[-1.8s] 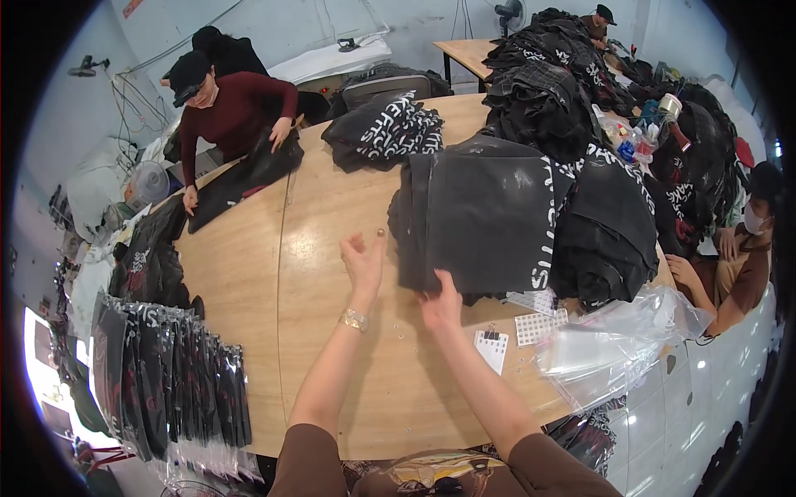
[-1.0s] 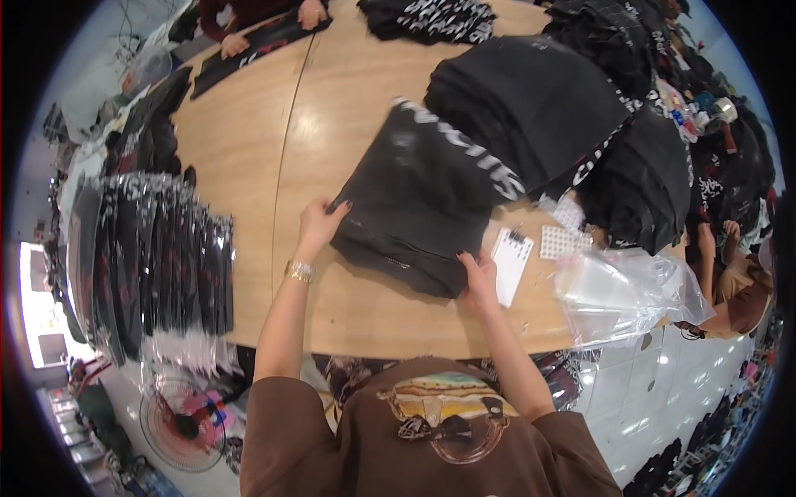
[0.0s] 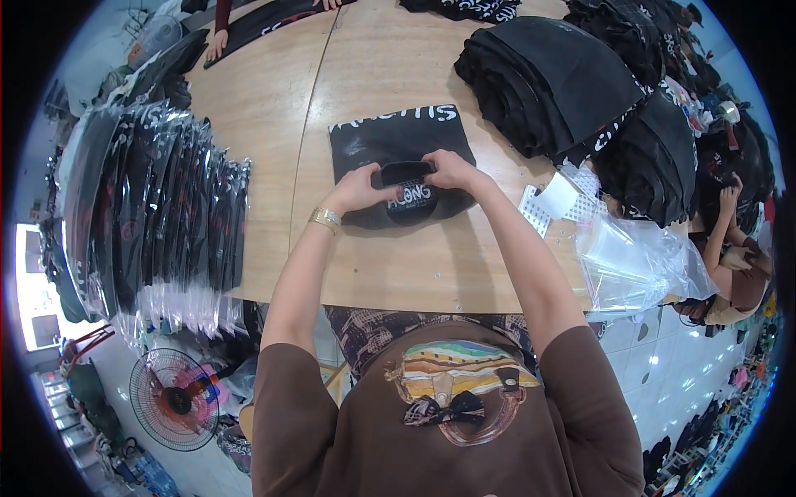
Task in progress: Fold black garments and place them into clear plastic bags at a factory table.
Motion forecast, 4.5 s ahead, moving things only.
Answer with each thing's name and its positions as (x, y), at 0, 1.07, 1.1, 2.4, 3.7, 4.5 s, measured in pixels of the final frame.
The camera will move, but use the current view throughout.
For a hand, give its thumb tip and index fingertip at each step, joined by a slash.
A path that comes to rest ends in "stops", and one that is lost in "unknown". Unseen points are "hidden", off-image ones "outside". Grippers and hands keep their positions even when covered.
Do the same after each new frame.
folded black printed T-shirt: (402, 162) (403, 186) (409, 186) (393, 219) stops
clear plastic bag: hidden hidden hidden (622, 250) (366, 114) (384, 192)
left hand: (392, 189)/(381, 171) (384, 285)/(387, 259) (392, 268)/(394, 240) (401, 200)/(396, 162) (345, 183)/(362, 171) (341, 220)/(327, 219)
right hand: (425, 181)/(422, 166) (447, 289)/(437, 261) (446, 290)/(438, 261) (693, 259)/(690, 264) (434, 41)/(424, 40) (463, 196)/(465, 200)

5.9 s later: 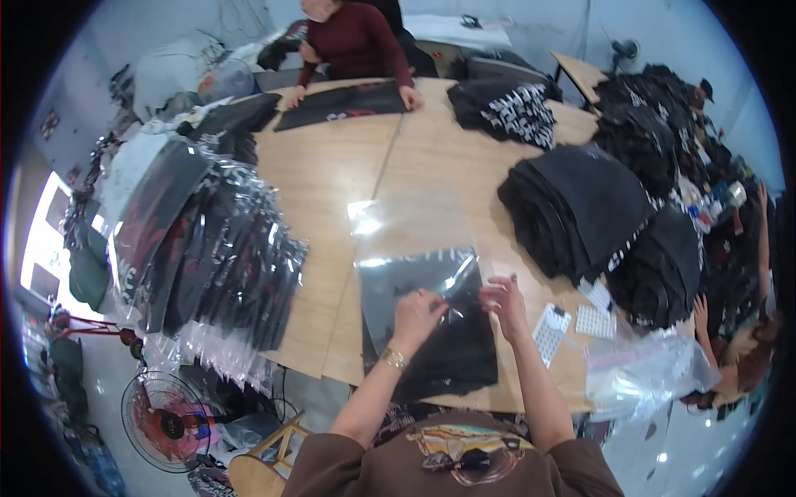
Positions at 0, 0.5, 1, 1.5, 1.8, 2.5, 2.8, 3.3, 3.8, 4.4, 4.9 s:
clear plastic bag: (413, 273) (414, 277) (410, 286) (415, 291) (417, 292) (413, 272) (420, 222) (432, 212) (423, 213) (427, 216) (426, 223)
left hand: (446, 308)/(438, 303) (438, 295)/(435, 291) (429, 316)/(432, 313) (412, 327)/(423, 317) (399, 336)/(405, 325) (372, 326)/(370, 305) (385, 253)/(382, 233) (401, 235)/(398, 208) (379, 239)/(386, 214) (375, 256)/(380, 245) (373, 256)/(378, 245)
right hand: (496, 283)/(490, 282) (499, 310)/(509, 290) (490, 298)/(495, 287) (486, 302)/(492, 281) (497, 311)/(502, 294) (481, 312)/(485, 310) (478, 246)/(480, 251) (482, 248)/(488, 249) (477, 253)/(477, 256) (485, 274)/(489, 273) (388, 264)/(389, 262)

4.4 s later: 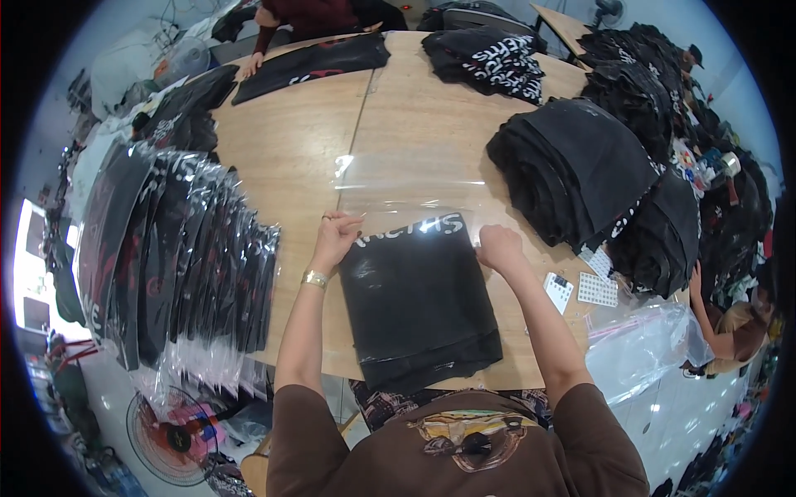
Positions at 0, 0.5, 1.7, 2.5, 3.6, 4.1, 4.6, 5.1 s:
folded black printed T-shirt: (417, 299) (417, 299) (417, 299) (417, 299) (417, 299) (412, 276) (414, 254) (408, 219)
clear plastic bag: (410, 184) (410, 191) (410, 184) (397, 187) (416, 263) (406, 242) (413, 241) (408, 220)
left hand: (356, 232)/(360, 219) (354, 232)/(358, 219) (355, 235)/(332, 224) (343, 258)/(339, 262) (354, 355)/(357, 357) (346, 325)/(346, 327) (351, 315)/(354, 321) (352, 310)/(355, 312)
right hand: (479, 244)/(483, 242) (371, 240)/(372, 237) (368, 257)/(365, 232) (476, 242)/(474, 246) (506, 331)/(508, 330) (498, 294)/(499, 301) (494, 285)/(497, 287) (499, 269)/(500, 271)

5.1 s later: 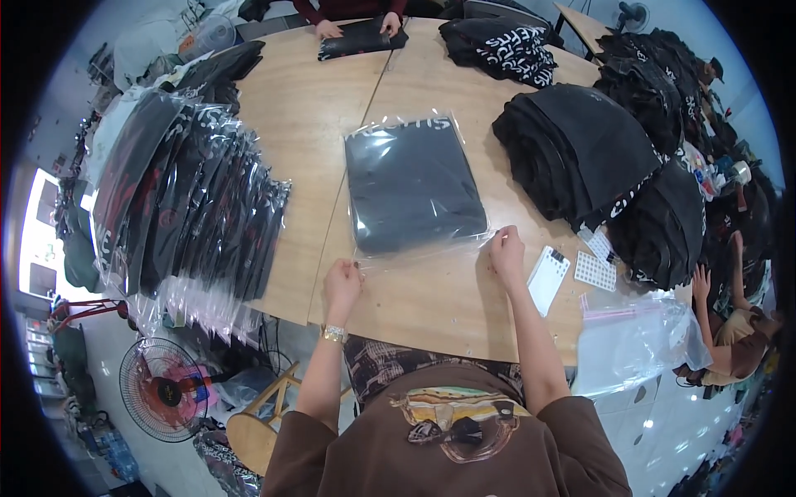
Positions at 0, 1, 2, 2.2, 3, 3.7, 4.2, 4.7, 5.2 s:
folded black printed T-shirt: (413, 186) (418, 223) stops
clear plastic bag: (413, 189) (420, 225) (416, 225) (416, 230) stops
left hand: (353, 271)/(355, 274) (358, 310)/(362, 320) (354, 298)/(362, 309) (356, 305)/(363, 316) (366, 310)/(372, 319) (346, 313)/(343, 306) (355, 314)/(357, 311) (350, 319)/(353, 316) (349, 304)/(349, 306)
right hand: (498, 243)/(499, 247) (370, 315)/(370, 311) (376, 314)/(377, 307) (371, 313)/(368, 305) (384, 316)/(380, 313) (666, 296)/(681, 288) (510, 291)/(506, 282) (509, 304)/(504, 295) (506, 287)/(502, 285)

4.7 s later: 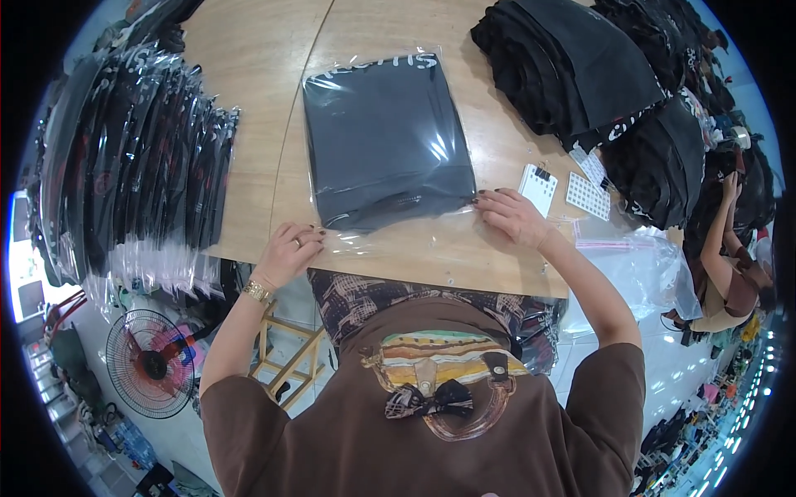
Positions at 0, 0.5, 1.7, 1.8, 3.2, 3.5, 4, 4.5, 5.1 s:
folded black printed T-shirt: (387, 143) (387, 143) (387, 143) (384, 139) (376, 126) (376, 126) (376, 126) (376, 126) (370, 131)
clear plastic bag: (388, 148) (389, 142) (386, 136) (385, 137) (376, 126) (376, 126) (376, 126) (376, 126) (370, 131)
white sticker sheets with binder clip: (536, 190) (536, 190) (536, 190) (536, 190) (536, 190) (536, 201) (507, 217) stops
left hand: (314, 251)/(316, 247) (312, 233)/(312, 236) (325, 206)/(307, 184) (336, 206)/(320, 179) (307, 195)/(289, 179) (467, 174)/(469, 167) (498, 204)/(490, 207) (503, 211)/(506, 211) (423, 221)/(423, 219)
right hand: (493, 225)/(488, 216) (490, 207)/(484, 203) (473, 180)/(477, 150) (463, 187)/(464, 156) (439, 260)/(437, 240) (516, 237)/(521, 222) (505, 245)/(508, 238) (511, 217)/(513, 209) (453, 169)/(453, 167)

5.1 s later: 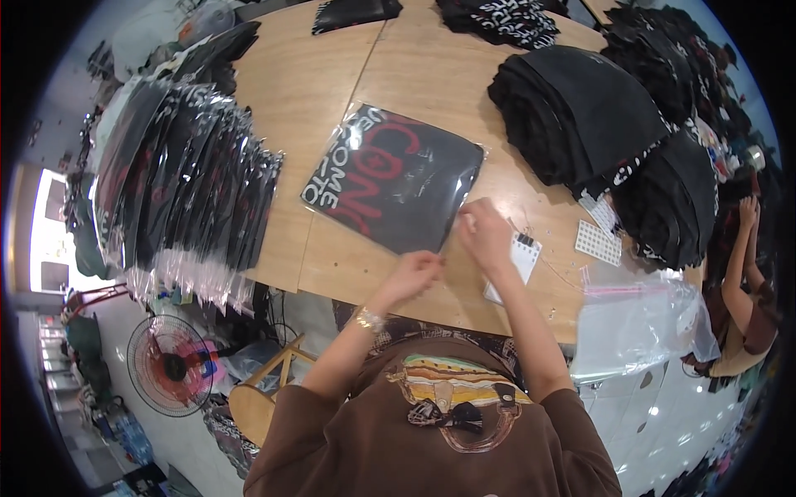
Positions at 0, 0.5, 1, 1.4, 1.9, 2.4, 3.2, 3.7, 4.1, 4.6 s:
folded black printed T-shirt: (394, 180) (395, 177) (313, 291) (105, 473) (185, 494) hidden hidden hidden hidden hidden
clear plastic bag: (394, 180) (395, 177) (313, 291) (105, 473) (185, 494) hidden hidden hidden hidden hidden
white sticker sheets with binder clip: (517, 263) (517, 263) (517, 263) (517, 263) (517, 263) (517, 263) (549, 232) (552, 243) stops
folded black printed T-shirt: (595, 108) (595, 108) (595, 108) (595, 108) (595, 108) (595, 108) (595, 108) (595, 108) (592, 113) (570, 114)
left hand: (438, 264)/(440, 263) (378, 213)/(380, 218) (195, 289)/(208, 274) unknown
right hand: (465, 216)/(466, 215) (429, 252)/(425, 240) (497, 189)/(490, 181) (416, 212)/(408, 206) (480, 231)/(476, 223) (522, 290)/(540, 263) (619, 334)/(629, 326) (589, 160)/(588, 165) (599, 169)/(596, 167) (586, 180)/(585, 176)

